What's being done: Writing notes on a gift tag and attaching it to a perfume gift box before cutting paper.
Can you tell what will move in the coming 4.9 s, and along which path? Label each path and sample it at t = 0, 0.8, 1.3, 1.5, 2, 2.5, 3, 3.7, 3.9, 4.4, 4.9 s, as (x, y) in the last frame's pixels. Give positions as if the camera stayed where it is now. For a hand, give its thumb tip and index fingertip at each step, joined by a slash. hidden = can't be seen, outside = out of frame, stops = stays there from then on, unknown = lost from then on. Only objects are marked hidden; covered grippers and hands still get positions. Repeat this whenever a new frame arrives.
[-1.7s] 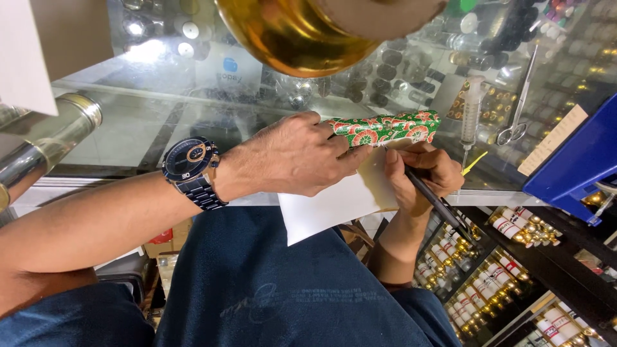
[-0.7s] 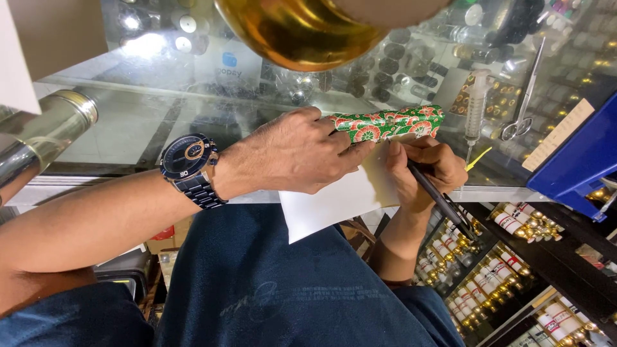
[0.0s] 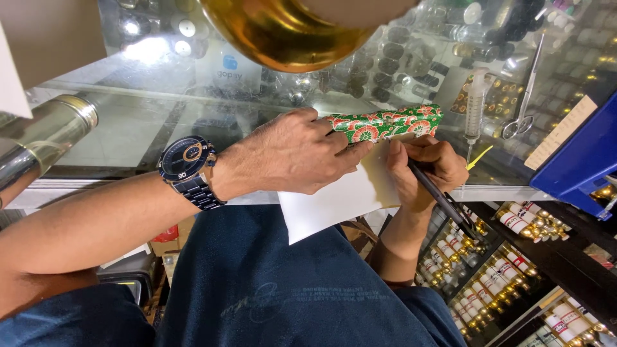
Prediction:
right hand: (393, 140)/(411, 158) (392, 140)/(411, 159) (395, 139)/(412, 157) (402, 140)/(418, 160) (394, 139)/(414, 162) (397, 138)/(414, 161) (402, 140)/(417, 159) (404, 138)/(419, 160) stops

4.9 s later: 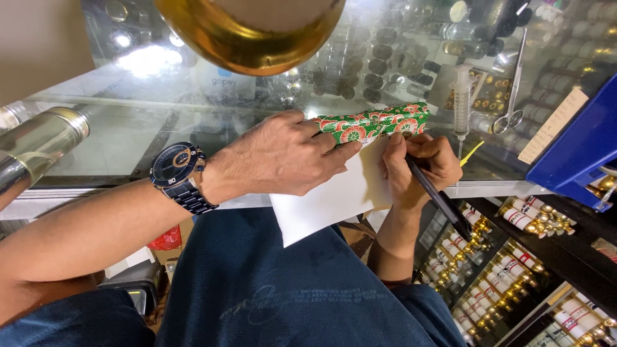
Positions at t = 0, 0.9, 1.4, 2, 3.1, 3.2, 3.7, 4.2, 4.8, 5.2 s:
black pen: (435, 195) (424, 197) (422, 195) (424, 196) (425, 197) (425, 197) (426, 196) (428, 197) (428, 197) (434, 195)
right hand: (399, 136)/(410, 157) (379, 151)/(392, 160) (377, 146)/(393, 160) (380, 146)/(395, 161) (382, 144)/(400, 162) (383, 144)/(398, 161) (383, 143)/(399, 160) (386, 144)/(402, 163) stops

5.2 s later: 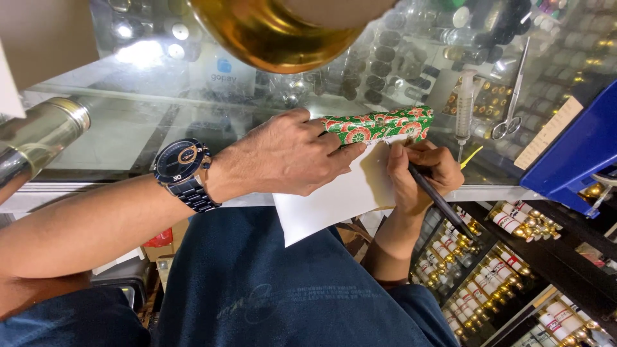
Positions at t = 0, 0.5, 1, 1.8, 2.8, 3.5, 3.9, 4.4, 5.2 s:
black pen: (437, 198) (433, 196) (435, 199) (433, 198) (435, 198) (437, 198) (440, 197) (438, 197) (367, 208)
right hand: (393, 145)/(407, 160) (391, 142)/(405, 161) (393, 144)/(407, 161) (393, 142)/(408, 162) (399, 142)/(413, 163) (405, 141)/(415, 162) (407, 135)/(420, 167) (406, 134)/(421, 168) (345, 177)/(374, 174)

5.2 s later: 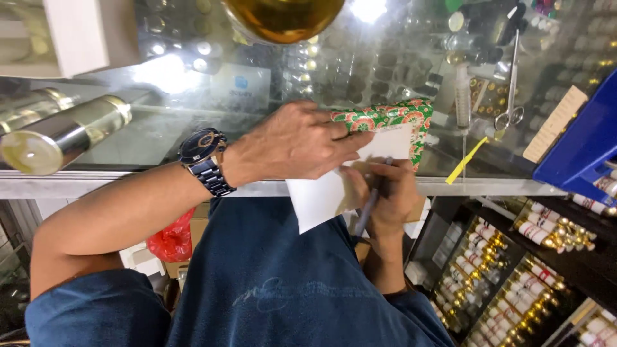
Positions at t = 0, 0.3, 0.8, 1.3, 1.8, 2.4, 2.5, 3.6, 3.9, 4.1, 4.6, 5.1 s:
black pen: (371, 200) (441, 202) (414, 186) (411, 179) (407, 181) (405, 180) (407, 179) stops
white paper sheet: (349, 175) (401, 153) (415, 147) (413, 149) (409, 148) stops
left hand: (356, 158)/(367, 134) (342, 166)/(336, 166) (344, 168)/(343, 152) (342, 163)/(342, 147) (334, 150)/(332, 148) (327, 147)/(327, 151) (326, 146)/(327, 150) (328, 149)/(329, 150) (328, 148)/(332, 148) (329, 150)/(335, 147) stops
right hand: (349, 170)/(376, 167) (437, 162)/(439, 164) (378, 148)/(390, 147) (366, 145)/(383, 146) (355, 136)/(372, 150) (353, 133)/(372, 150) (357, 132)/(378, 152) (360, 132)/(378, 151) (359, 132)/(376, 149) (360, 131)/(379, 151) (363, 131)/(384, 153) (365, 130)/(386, 152)

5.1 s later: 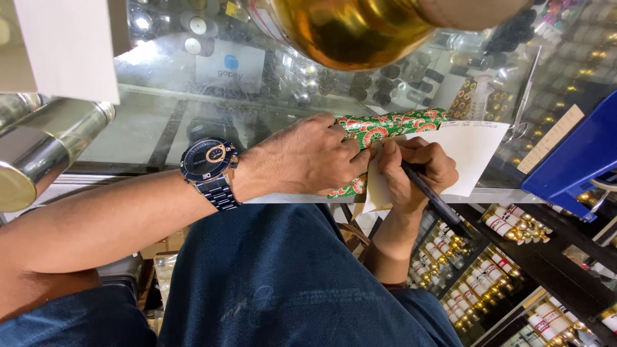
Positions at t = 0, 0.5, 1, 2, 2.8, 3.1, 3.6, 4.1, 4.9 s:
right hand: (386, 140)/(406, 165) (391, 140)/(409, 164) (386, 139)/(406, 165) (391, 137)/(409, 165) (397, 138)/(410, 162) (398, 140)/(413, 166) (395, 139)/(408, 163) (395, 136)/(409, 158) (381, 151)/(398, 155)

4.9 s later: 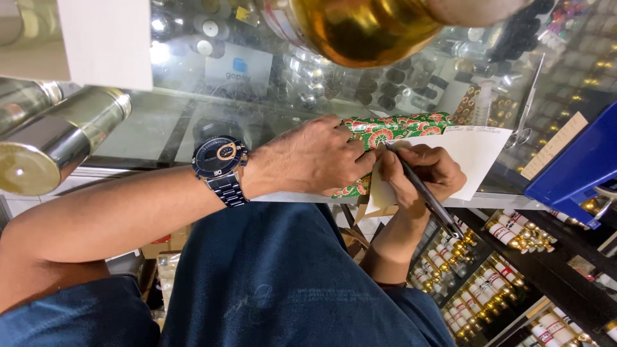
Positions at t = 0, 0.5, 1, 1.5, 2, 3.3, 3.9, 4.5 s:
black pen: (423, 191) (424, 198) (423, 198) (423, 199) (422, 197) (424, 197) (424, 199) (429, 202)
left hand: (353, 161)/(357, 159) (349, 160)/(355, 158) (353, 161)/(352, 165) (354, 158)/(349, 166) (354, 158)/(348, 168) (353, 156)/(350, 166) (353, 157)/(352, 163) (350, 158)/(365, 155)
right hand: (383, 151)/(400, 156) (383, 150)/(396, 163) (378, 149)/(396, 166) (380, 150)/(396, 166) (378, 149)/(395, 166) (385, 146)/(402, 166) (386, 147)/(402, 168) (388, 146)/(406, 169)

